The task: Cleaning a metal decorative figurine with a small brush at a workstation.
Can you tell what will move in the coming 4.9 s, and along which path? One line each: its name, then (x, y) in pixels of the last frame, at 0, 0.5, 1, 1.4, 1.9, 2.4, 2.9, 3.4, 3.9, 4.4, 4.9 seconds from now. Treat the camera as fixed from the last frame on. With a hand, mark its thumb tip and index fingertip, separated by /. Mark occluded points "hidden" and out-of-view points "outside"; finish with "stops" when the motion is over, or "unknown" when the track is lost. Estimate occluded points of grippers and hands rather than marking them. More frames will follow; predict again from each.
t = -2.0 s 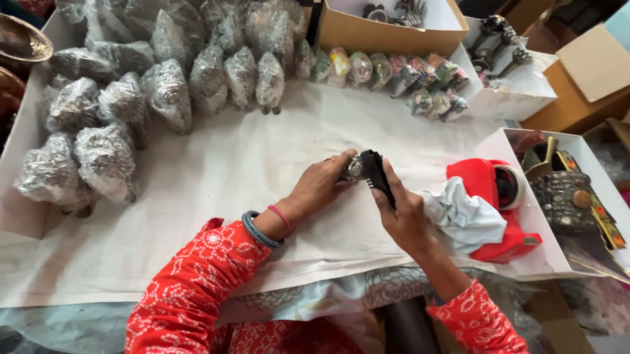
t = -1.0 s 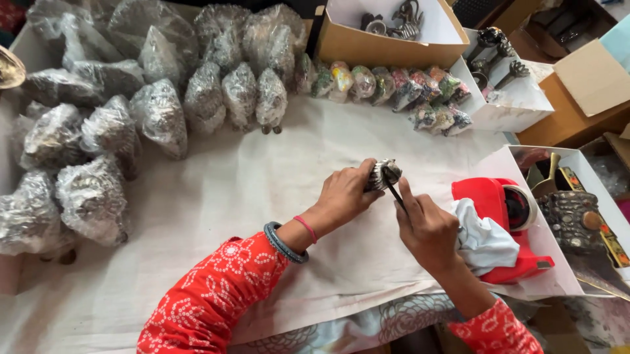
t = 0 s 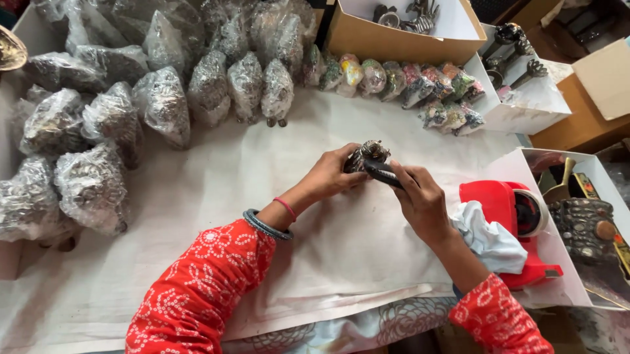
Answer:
silver metal figurine: (363, 157) (362, 157) (357, 167) (354, 169) (352, 168) (358, 164) (356, 162) (358, 160) stops
small black brush: (384, 174) (392, 164) (409, 191) (392, 184) (390, 183) (416, 197) (390, 171) (391, 173) (393, 176) (390, 171) (386, 175)
left hand: (370, 177)/(367, 152) (374, 175)/(367, 151) (356, 182)/(362, 156) (352, 184)/(359, 156) (350, 186)/(357, 156) (361, 181)/(353, 153) (365, 176)/(357, 149) (366, 175)/(357, 148) (365, 175)/(356, 146) stops
right hand: (392, 183)/(392, 158) (398, 177)/(407, 149) (405, 202)/(419, 173) (388, 201)/(405, 170) (385, 201)/(404, 171) (411, 210)/(427, 190) (387, 186)/(401, 161) (389, 189)/(406, 159) (392, 192)/(408, 162) (389, 186)/(407, 155) (385, 188)/(396, 158)

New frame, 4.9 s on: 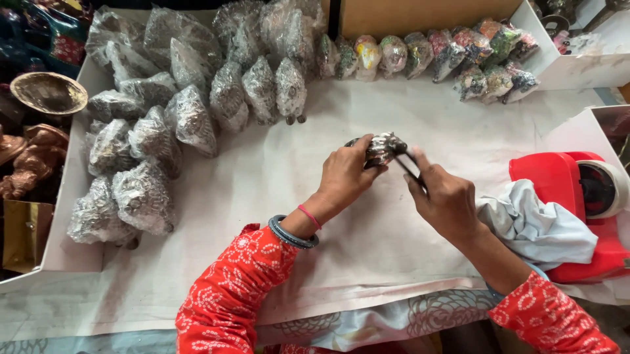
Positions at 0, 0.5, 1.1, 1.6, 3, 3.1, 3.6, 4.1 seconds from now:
silver metal figurine: (377, 149) (377, 149) (386, 153) (399, 169) (381, 167) stops
small black brush: (408, 166) (413, 164) (405, 169) (410, 179) (426, 183) (428, 188) (423, 181) (433, 194)
left hand: (385, 167)/(375, 137) (391, 164)/(385, 141) (397, 169)/(392, 148) (406, 184)/(399, 157) (382, 192)/(372, 148) (382, 192)/(371, 150) (382, 191)/(372, 152) (392, 191)/(373, 151)
right hand: (410, 180)/(415, 147) (417, 182)/(430, 148) (419, 181)/(414, 153) (414, 190)/(419, 156) (429, 198)/(432, 162) (430, 205)/(426, 165) (423, 194)/(427, 158) (432, 204)/(439, 177)

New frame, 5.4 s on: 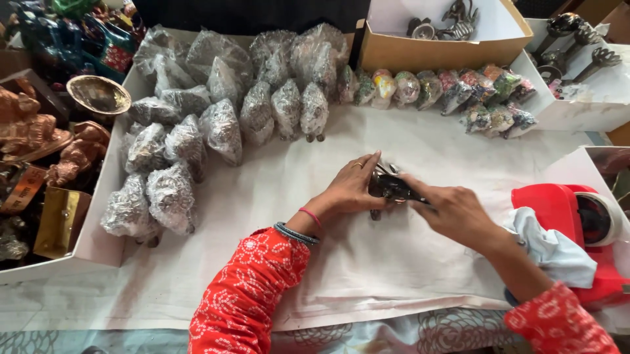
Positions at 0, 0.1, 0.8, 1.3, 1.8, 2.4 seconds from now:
small black brush: (402, 190) (396, 190) (430, 189) (418, 177) (395, 181) (390, 174)
left hand: (390, 208)/(376, 151) (389, 207)/(376, 150) (388, 207)/(380, 153) (388, 206)/(380, 151) (389, 206)/(375, 149) (392, 202)/(362, 141)
right hand: (412, 205)/(407, 172) (411, 207)/(404, 174) (430, 204)/(431, 179) (418, 186)/(417, 174) (398, 193)/(400, 168) (397, 186)/(400, 160)

